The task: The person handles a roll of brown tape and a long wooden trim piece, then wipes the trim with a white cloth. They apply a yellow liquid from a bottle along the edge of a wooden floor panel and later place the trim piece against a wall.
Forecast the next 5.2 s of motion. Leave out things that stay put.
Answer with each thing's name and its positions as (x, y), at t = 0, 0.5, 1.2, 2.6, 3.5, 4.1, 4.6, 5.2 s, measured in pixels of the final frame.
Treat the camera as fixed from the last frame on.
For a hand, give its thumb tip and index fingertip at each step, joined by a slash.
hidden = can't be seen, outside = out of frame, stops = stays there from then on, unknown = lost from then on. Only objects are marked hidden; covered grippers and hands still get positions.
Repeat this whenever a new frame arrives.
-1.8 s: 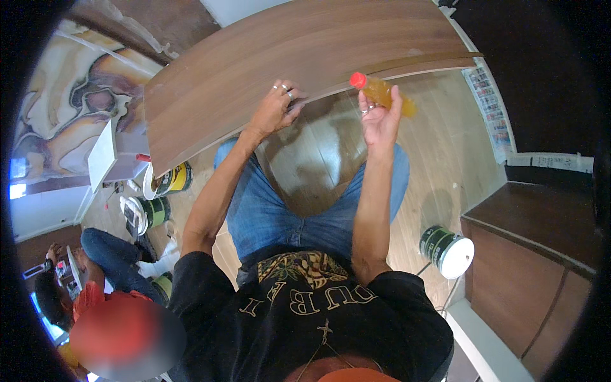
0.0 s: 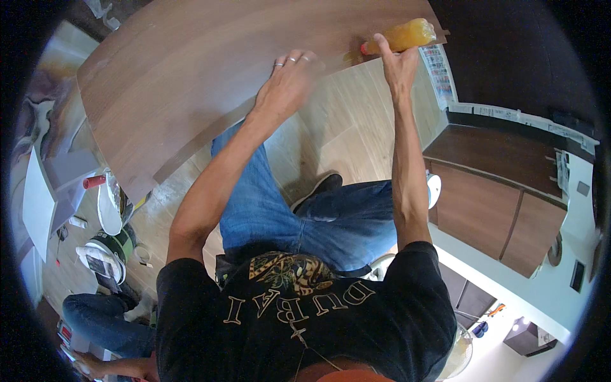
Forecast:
plastic bottle of yellow liquid with red cap: (401, 37) (388, 35) (371, 32) (375, 37) (349, 37) (350, 37) (370, 41) (398, 62)
left hand: (309, 84)/(318, 65) (308, 81)/(317, 62) (306, 80)/(310, 66) (276, 102)/(288, 88) (275, 97)/(286, 83) (275, 97)/(287, 83) (277, 97)/(289, 83) (264, 112)/(275, 93)
right hand: (370, 36)/(388, 35) (361, 38)/(380, 36) (343, 40)/(366, 35) (337, 47)/(356, 42) (319, 51)/(339, 44) (319, 50)/(340, 43) (331, 51)/(352, 44) (409, 59)/(399, 55)

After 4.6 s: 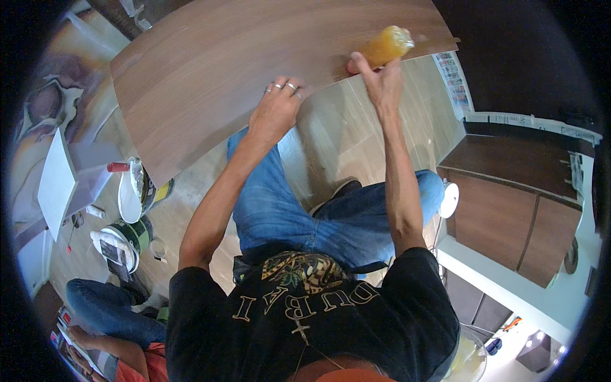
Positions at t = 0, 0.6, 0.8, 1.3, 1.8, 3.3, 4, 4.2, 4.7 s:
plastic bottle of yellow liquid with red cap: (383, 49) (410, 70) (388, 74) (388, 52) (354, 53) (364, 53) (339, 55) (333, 57) (327, 61)
left hand: (299, 101)/(310, 88) (287, 114)/(297, 97) (274, 117)/(283, 99) (271, 115)/(281, 98) (272, 115)/(280, 100) (270, 116)/(281, 100) (249, 128)/(257, 112) stops
right hand: (348, 58)/(367, 53) (421, 65)/(411, 62) (401, 68)/(390, 66) (362, 51)/(379, 48) (328, 65)/(349, 54) (330, 65)/(350, 60) (304, 72)/(323, 64) (301, 74)/(321, 68) (298, 77)/(319, 66)

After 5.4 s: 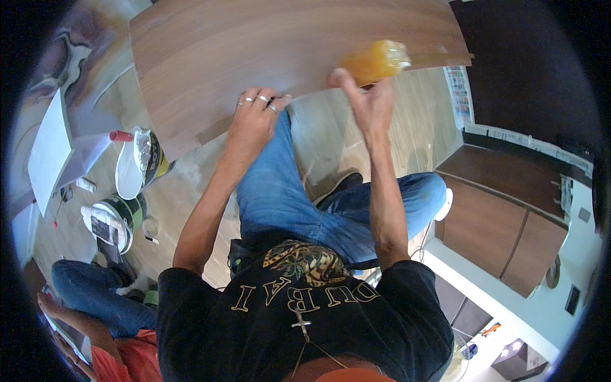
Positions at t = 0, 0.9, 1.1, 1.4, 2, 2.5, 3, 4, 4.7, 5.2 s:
plastic bottle of yellow liquid with red cap: (374, 63) (369, 58) (358, 55) (343, 62) (358, 71) (428, 123) (426, 114) (397, 106) (370, 94) (342, 71)
left hand: (278, 109)/(287, 98) (280, 109)/(285, 100) (277, 110)/(284, 100) (276, 109)/(282, 100) (272, 112)/(282, 101) (263, 112)/(281, 101) (258, 110)/(277, 100) (257, 108)/(274, 95) (234, 127)/(238, 112) (231, 127)/(235, 110)
right hand: (340, 71)/(359, 68) (328, 69)/(348, 62) (322, 69)/(343, 63) (315, 78)/(334, 70) (329, 80)/(346, 76) (442, 129)/(433, 118) (440, 121)/(430, 109) (413, 105)/(399, 98) (377, 87)/(366, 78) (307, 78)/(327, 68)

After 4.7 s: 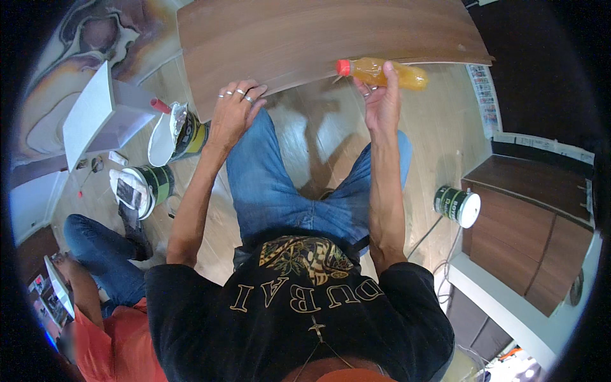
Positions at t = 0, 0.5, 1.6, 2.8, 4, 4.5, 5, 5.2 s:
plastic bottle of yellow liquid with red cap: (384, 74) (355, 51) (366, 43) (335, 39) (293, 51) (314, 43) (318, 46) (279, 54)
left hand: (262, 102)/(266, 88) (259, 102)/(263, 87) (260, 101)/(264, 87) (259, 102)/(259, 93) (256, 103)/(255, 95) (253, 104)/(253, 99) (246, 109)/(247, 101) (244, 110)/(244, 102)
right hand: (389, 65)/(380, 61) (325, 57)/(344, 51) (330, 52)/(353, 48) (299, 57)/(326, 49) (272, 72)/(299, 59) (281, 68)/(308, 54) (280, 70)/(307, 56) (260, 79)/(282, 64)

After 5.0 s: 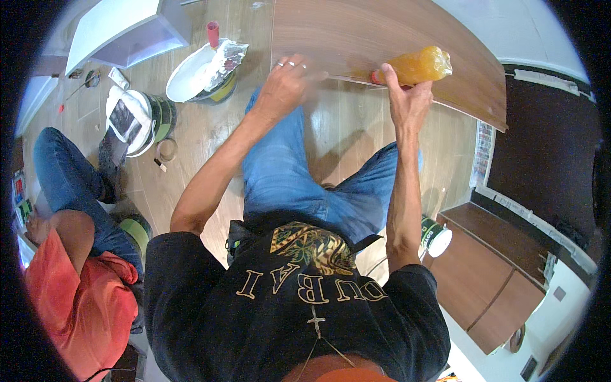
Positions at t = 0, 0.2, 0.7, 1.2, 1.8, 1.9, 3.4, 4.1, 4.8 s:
plastic bottle of yellow liquid with red cap: (416, 67) (378, 52) (387, 54) (408, 66) (392, 55) (396, 57) (355, 49) (361, 65) (355, 52)
left hand: (311, 82)/(318, 75) (308, 82)/(314, 75) (307, 79)/(312, 75) (308, 80)/(313, 75) (307, 82)/(305, 79) (307, 82)/(305, 79) (302, 75)/(300, 62) (303, 78)/(301, 67) (301, 78)/(297, 59)
right hand: (376, 67)/(397, 67) (350, 63)/(371, 61) (351, 64)/(373, 61) (367, 68)/(387, 66) (351, 60)/(370, 59) (352, 60)/(370, 59) (319, 61)/(340, 55) (333, 71)/(351, 66) (314, 65)/(330, 60)

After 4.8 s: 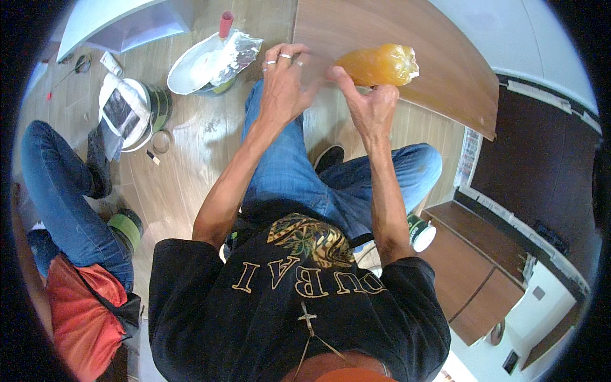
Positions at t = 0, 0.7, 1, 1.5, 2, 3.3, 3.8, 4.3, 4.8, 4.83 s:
plastic bottle of yellow liquid with red cap: (377, 66) (379, 72) (377, 69) (398, 71) (430, 103) (394, 124) (392, 126) (393, 128) (415, 133) (415, 133)
left hand: (317, 81)/(315, 62) (310, 81)/(309, 59) (309, 81)/(307, 59) (306, 81)/(305, 61) (321, 85)/(324, 56) (317, 87)/(329, 64) (322, 82)/(334, 67) (319, 84)/(328, 69) (336, 84)/(349, 70) (339, 83)/(352, 70)
right hand: (337, 73)/(350, 69) (338, 75)/(354, 70) (335, 74)/(347, 71) (366, 71)/(376, 69) (448, 111)/(439, 101) (400, 125)/(397, 122) (396, 126)/(392, 121) (396, 131)/(387, 122) (422, 142)/(412, 132) (429, 140)/(417, 129)

